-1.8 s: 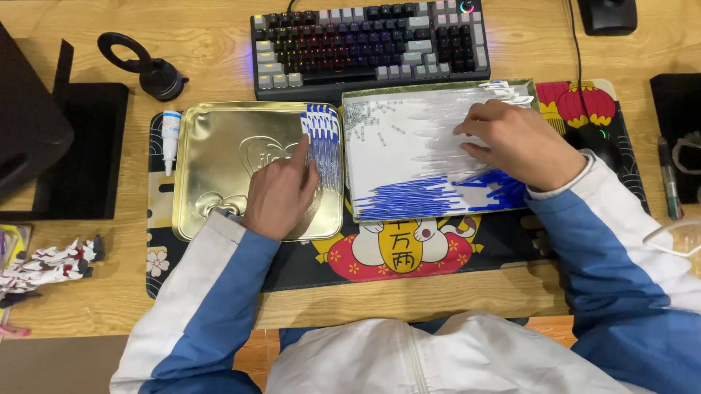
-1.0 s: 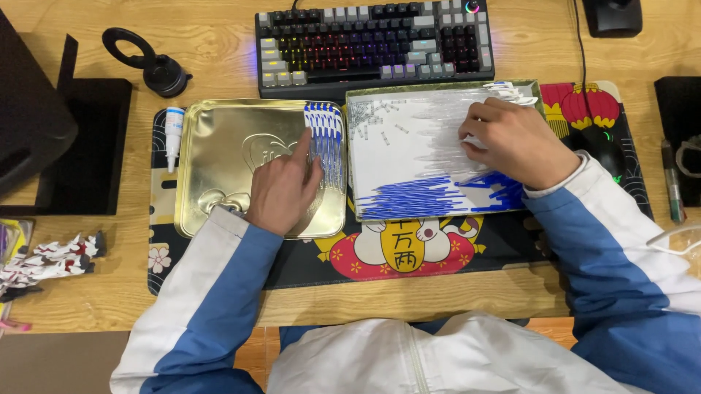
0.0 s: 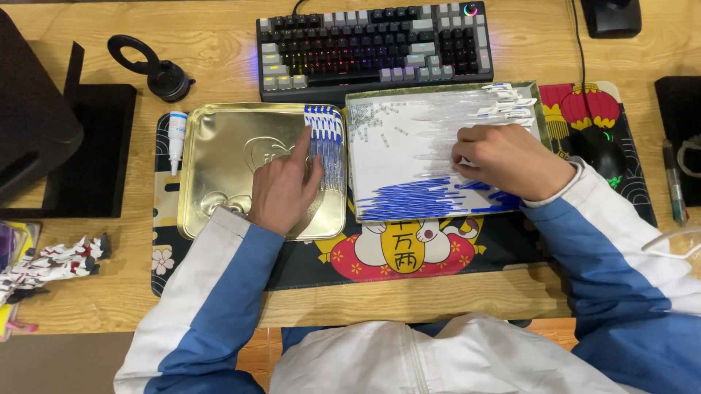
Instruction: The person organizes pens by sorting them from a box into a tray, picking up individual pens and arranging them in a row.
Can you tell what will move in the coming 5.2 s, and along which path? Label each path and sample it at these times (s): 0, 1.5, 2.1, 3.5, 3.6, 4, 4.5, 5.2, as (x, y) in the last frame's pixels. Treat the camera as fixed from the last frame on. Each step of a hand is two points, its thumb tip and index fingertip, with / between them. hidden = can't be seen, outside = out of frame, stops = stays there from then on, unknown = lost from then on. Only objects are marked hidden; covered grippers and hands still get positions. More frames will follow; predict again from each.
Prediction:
clear pen barrel with white clip: hidden (386, 165) (391, 159) (391, 158) (391, 158) (390, 155) (367, 133) (376, 144)
left hand: (317, 159)/(308, 130) (348, 176)/(368, 160) (344, 167)/(362, 150) (348, 172)/(362, 154) (347, 173)/(361, 155) (346, 171)/(360, 153) (327, 159)/(341, 139) (330, 165)/(348, 146)
right hand: (460, 166)/(466, 161) (377, 172)/(373, 167) (393, 138)/(377, 125) (394, 157)/(386, 154) (395, 159)/(389, 156) (394, 148)/(383, 121) (426, 106)/(429, 81) (405, 136)/(400, 105)

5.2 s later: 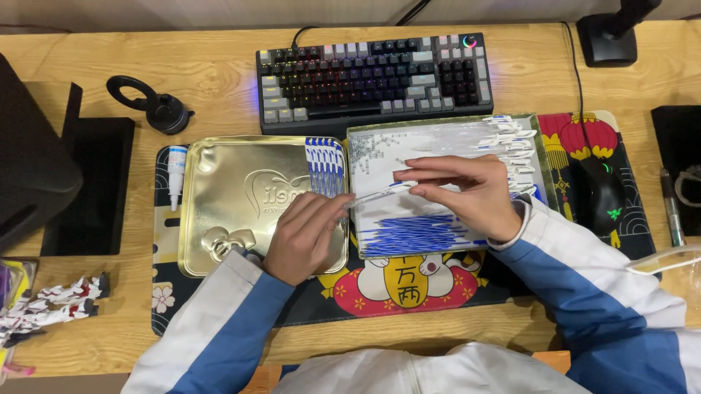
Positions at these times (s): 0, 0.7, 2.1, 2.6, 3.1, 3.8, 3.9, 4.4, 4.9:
clear pen barrel with white clip: (380, 194) (377, 195) (379, 194) (383, 194) (364, 198) (375, 203) (377, 202) (377, 205) (383, 207)
thin blue ink refill: hidden hidden (493, 145) (456, 170) hidden hidden hidden hidden hidden
blue pen plunger: hidden hidden hidden hidden hidden hidden hidden (510, 225) (480, 200)
left hand: (334, 214)/(352, 196) (345, 215)/(355, 202) (346, 215)/(355, 200) (346, 216)/(355, 203) (345, 218)/(348, 204) (348, 221)/(351, 206) (347, 220)/(351, 206) (348, 222)/(351, 208) (350, 222)/(355, 210)
right hand: (409, 190)/(404, 162) (389, 244)/(387, 237) (450, 159)/(435, 161) (415, 200)/(403, 171) (478, 238)/(477, 232) (509, 237)/(501, 231) (507, 237)/(504, 232) (502, 235)/(507, 236) (463, 218)/(458, 206)

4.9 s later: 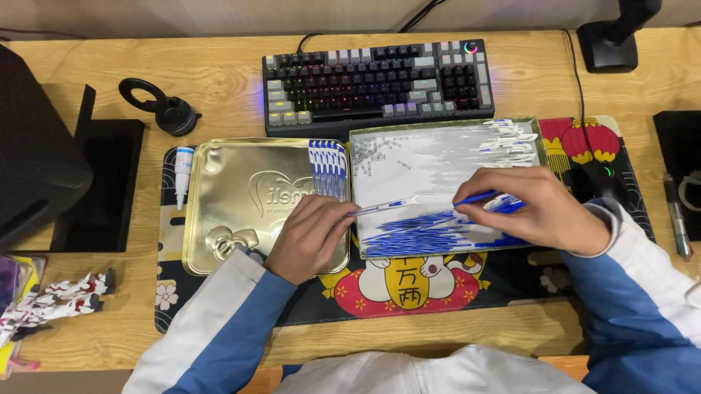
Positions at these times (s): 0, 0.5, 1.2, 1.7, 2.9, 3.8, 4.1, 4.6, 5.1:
clear pen barrel with white clip: (383, 207) (393, 215) (397, 221) (402, 226) (393, 215) stops
blue pen plunger: (478, 198) (460, 208) (448, 205) (453, 206) (453, 197) (451, 205) (445, 204) (440, 197) hidden
left hand: (351, 221)/(355, 209) (355, 226)/(366, 215) (360, 229)/(369, 217) (361, 235)/(369, 221) (357, 229)/(364, 217) (357, 230)/(364, 220) (356, 230)/(363, 219) (352, 224)/(359, 211) (350, 221)/(359, 213)
right hand: (462, 216)/(457, 204) (434, 219)/(433, 213) (434, 212)/(428, 208) (440, 213)/(436, 208) (434, 208)/(433, 203) (465, 215)/(419, 204) (466, 200)/(419, 201) (458, 193)/(439, 189) (434, 214)/(419, 207)

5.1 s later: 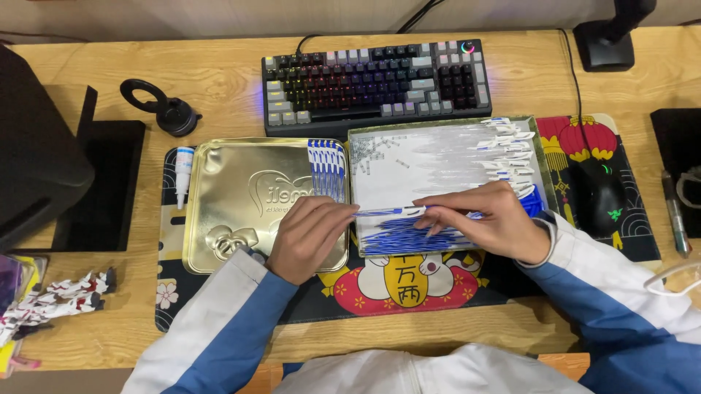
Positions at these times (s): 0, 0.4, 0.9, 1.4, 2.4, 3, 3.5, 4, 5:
clear pen barrel with white clip: (389, 211) (394, 229) (392, 212) (387, 202) (388, 207) (391, 210) (395, 218) (394, 227) (330, 169)
blue pen plunger: hidden hidden hidden (431, 191) (428, 197) (437, 198) (438, 212) (400, 180) (344, 133)
left hand: (350, 219)/(358, 210) (356, 226)/(366, 217) (355, 223)/(365, 208) (350, 216)/(357, 203) (351, 218)/(361, 204) (352, 225)/(366, 214) (357, 229)/(369, 217) (362, 234)/(371, 222) (324, 200)/(325, 179)
right hand: (433, 211)/(418, 204) (434, 235)/(406, 227) (441, 206)/(424, 198) (458, 192)/(445, 188) (453, 193)/(437, 194) (455, 196)/(439, 194) (439, 218)/(407, 207) (430, 234)/(412, 221) (442, 192)/(418, 167)

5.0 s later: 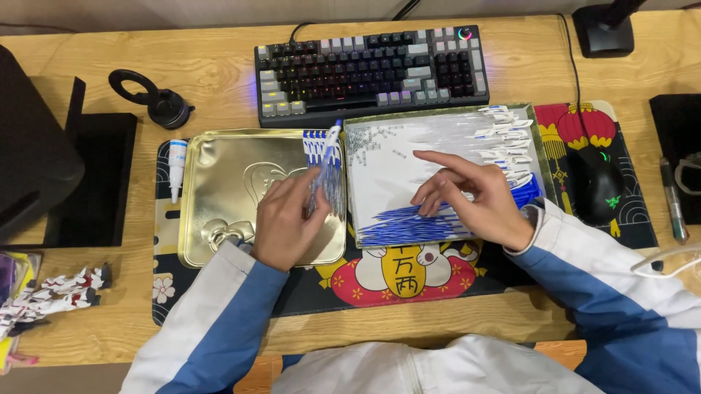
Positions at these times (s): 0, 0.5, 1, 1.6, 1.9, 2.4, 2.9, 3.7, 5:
clear pen barrel with white clip: (325, 160) (296, 176) (304, 168) stops
blue pen plunger: (338, 123) (295, 142) (302, 134) stops
clear pen barrel with white clip: hidden hidden hidden hidden hidden (467, 152) (438, 194) (400, 205) (387, 191)
left hand: (320, 191)/(320, 170) (304, 200)/(287, 167) (312, 191)/(298, 164) (313, 190)/(299, 161) (317, 188)/(299, 163) (316, 189)/(299, 162) (312, 186)/(318, 162) (351, 215)/(366, 202) (342, 205)/(353, 188)
right hand: (439, 181)/(414, 156) (436, 184)/(409, 177) (432, 184)/(414, 185) (437, 167)/(435, 158) (438, 165)/(437, 160) (447, 150)/(441, 148) (412, 207)/(406, 201) (421, 153)/(387, 183) (359, 189)/(351, 171)

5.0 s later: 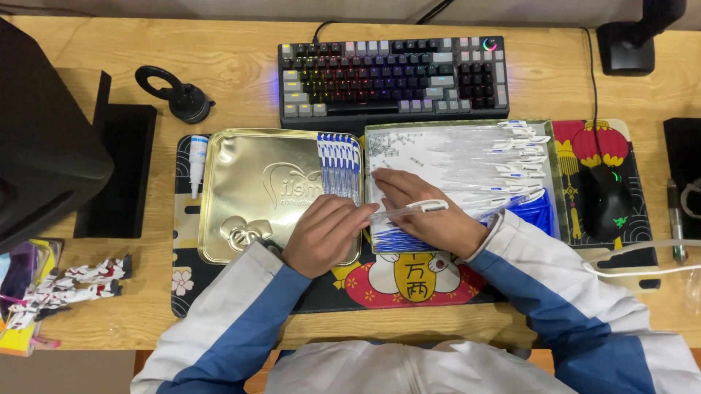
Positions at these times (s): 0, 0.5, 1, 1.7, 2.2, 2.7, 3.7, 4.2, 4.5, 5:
clear pen barrel with white clip: (410, 209) (408, 209) (408, 200) (407, 198) (399, 189) (388, 179) (383, 175) (387, 180) (375, 172) (368, 174)
left hand: (365, 218)/(378, 205) (367, 223)/(379, 208) (369, 219)/(380, 202) (365, 216)/(379, 200) (360, 208)/(373, 192) (351, 202)/(361, 188) (347, 200)/(359, 184) (349, 203)/(361, 188) (348, 202)/(357, 190) (345, 199)/(352, 191)
right hand: (380, 203)/(373, 185) (392, 203)/(386, 201) (396, 199)/(389, 198) (398, 205)/(394, 192) (405, 198)/(392, 177) (426, 164)/(423, 145) (425, 165)/(419, 154) (423, 179)/(412, 151) (422, 214)/(405, 199) (428, 244)/(430, 240)

